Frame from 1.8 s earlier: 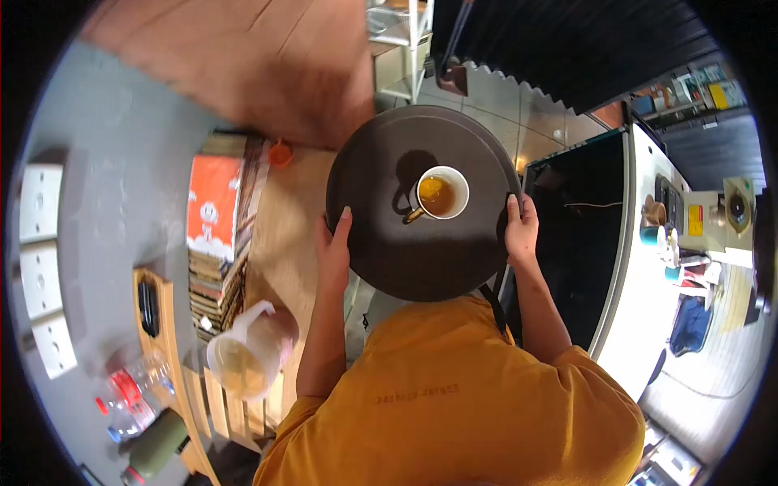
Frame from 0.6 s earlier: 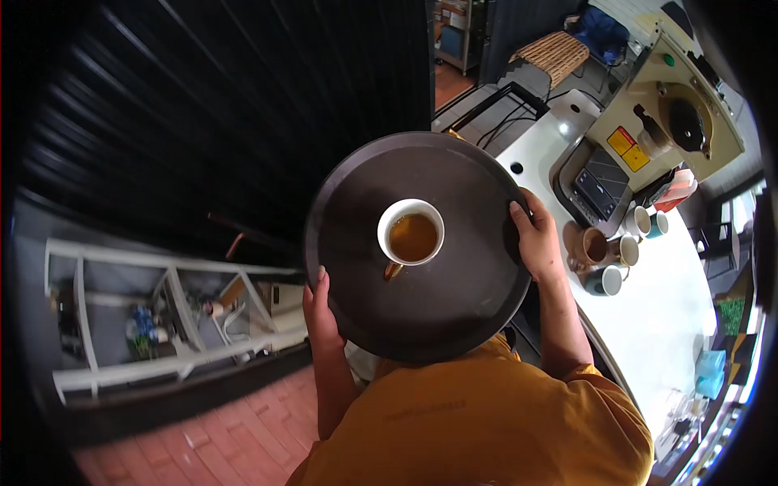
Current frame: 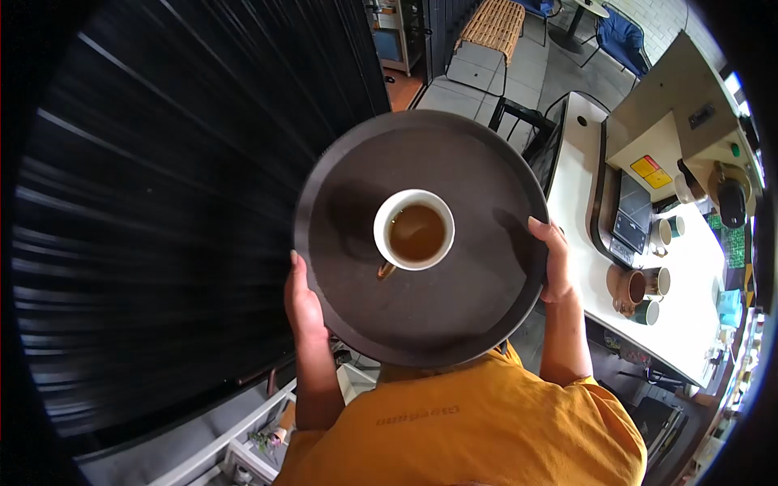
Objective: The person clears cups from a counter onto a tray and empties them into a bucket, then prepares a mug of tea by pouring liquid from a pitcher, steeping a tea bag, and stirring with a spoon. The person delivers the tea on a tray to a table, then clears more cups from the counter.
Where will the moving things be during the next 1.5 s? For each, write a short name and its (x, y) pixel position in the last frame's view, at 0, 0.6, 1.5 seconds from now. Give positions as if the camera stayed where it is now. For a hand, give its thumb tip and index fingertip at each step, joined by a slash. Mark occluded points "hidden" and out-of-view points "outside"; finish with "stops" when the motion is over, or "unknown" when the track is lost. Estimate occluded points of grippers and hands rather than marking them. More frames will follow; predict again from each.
round dark brown serving tray: (421, 239) (431, 80) (432, 41)
white mug with gold handle: (413, 230) (418, 78) (449, 33)
left hand: (291, 256)/(309, 243) (315, 83)/(335, 87) (365, 13)/(380, 21)
right hand: (536, 222)/(520, 212) (551, 114)/(524, 94) (523, 60)/(511, 60)

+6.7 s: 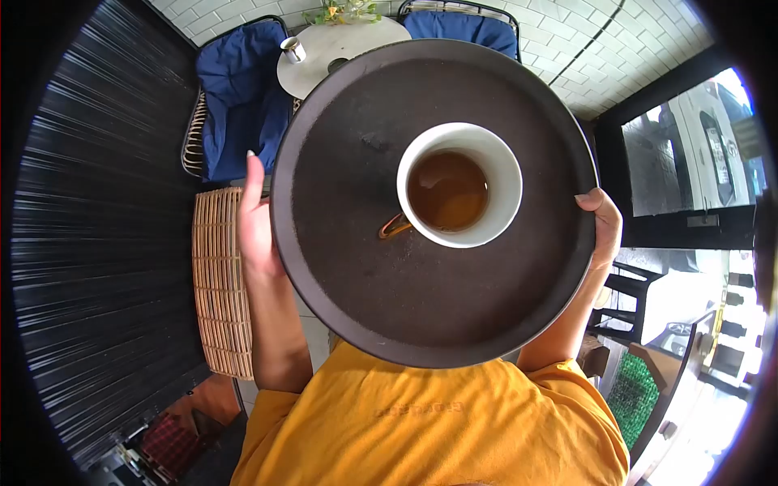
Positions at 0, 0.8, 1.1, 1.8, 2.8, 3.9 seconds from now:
round dark brown serving tray: (434, 203) (297, 102) (277, 103) (275, 99) (295, 78) (304, 88)
white mug with gold handle: (458, 186) (315, 90) (289, 82) (258, 63) outside (385, 39)
right hand: (584, 196)/(561, 175) (417, 45)/(433, 31) (264, 94)/(280, 25) (247, 89)/(258, 45) (377, 3)/outside (376, 43)/(390, 31)

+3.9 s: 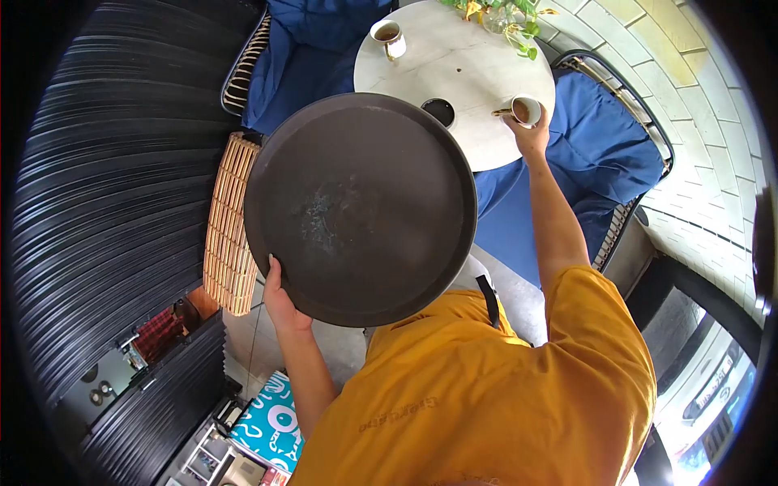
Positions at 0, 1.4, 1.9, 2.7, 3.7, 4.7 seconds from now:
round dark brown serving tray: (360, 210) (379, 220) (416, 364) outside outside outside
left hand: (272, 257)/(286, 240) (278, 234)/(298, 218) (322, 310)/(355, 294) outside/(439, 485) outside outside
right hand: (506, 117)/(535, 103) (511, 211)/(485, 195) (478, 418)/(486, 400) outside outside outside

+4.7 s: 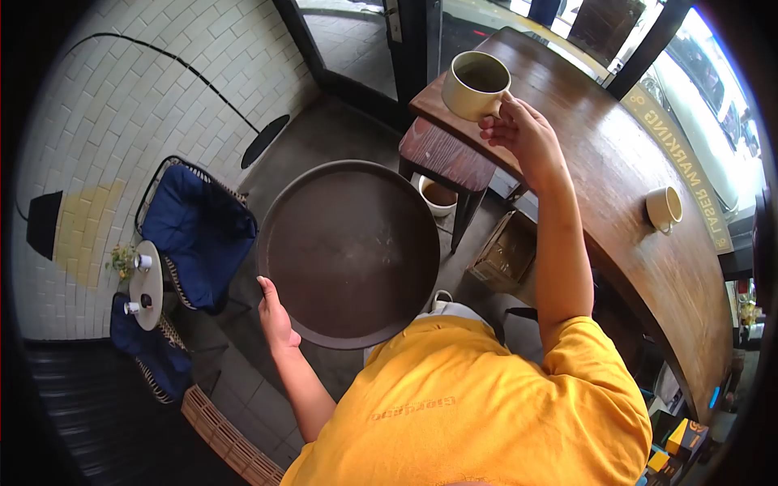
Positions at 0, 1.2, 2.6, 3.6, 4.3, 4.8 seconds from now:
round dark brown serving tray: (348, 254) (346, 308) (329, 305) (360, 316) (436, 303) (438, 305)
large cream mug: (475, 86) (439, 194) (419, 214) (350, 286) (432, 245) (430, 252)
left hand: (259, 277)/(281, 275) (284, 338)/(299, 340) (284, 333)/(296, 338) (294, 332)/(314, 329) (356, 330)/(376, 327) (369, 345)/(384, 335)
right hand: (508, 94)/(489, 107) (437, 192)/(438, 197) (433, 221)/(431, 229) (374, 302)/(371, 310) (672, 233)/(667, 236) (667, 217)/(658, 210)

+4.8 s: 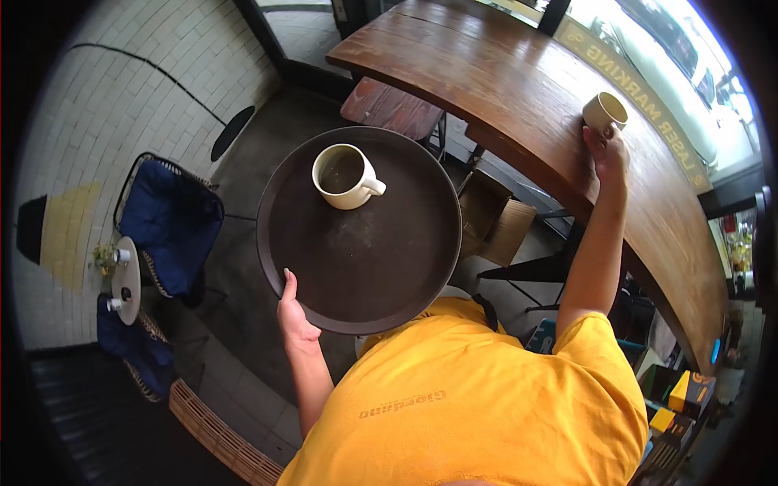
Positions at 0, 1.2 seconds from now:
round dark brown serving tray: (359, 230) (251, 229)
large cream mug: (344, 176) (233, 206)
small cream cup: (604, 114) (347, 173)
left hand: (289, 270)/(307, 265) (206, 266)/(219, 260)
right hand: (610, 124)/(601, 123) (369, 184)/(368, 191)

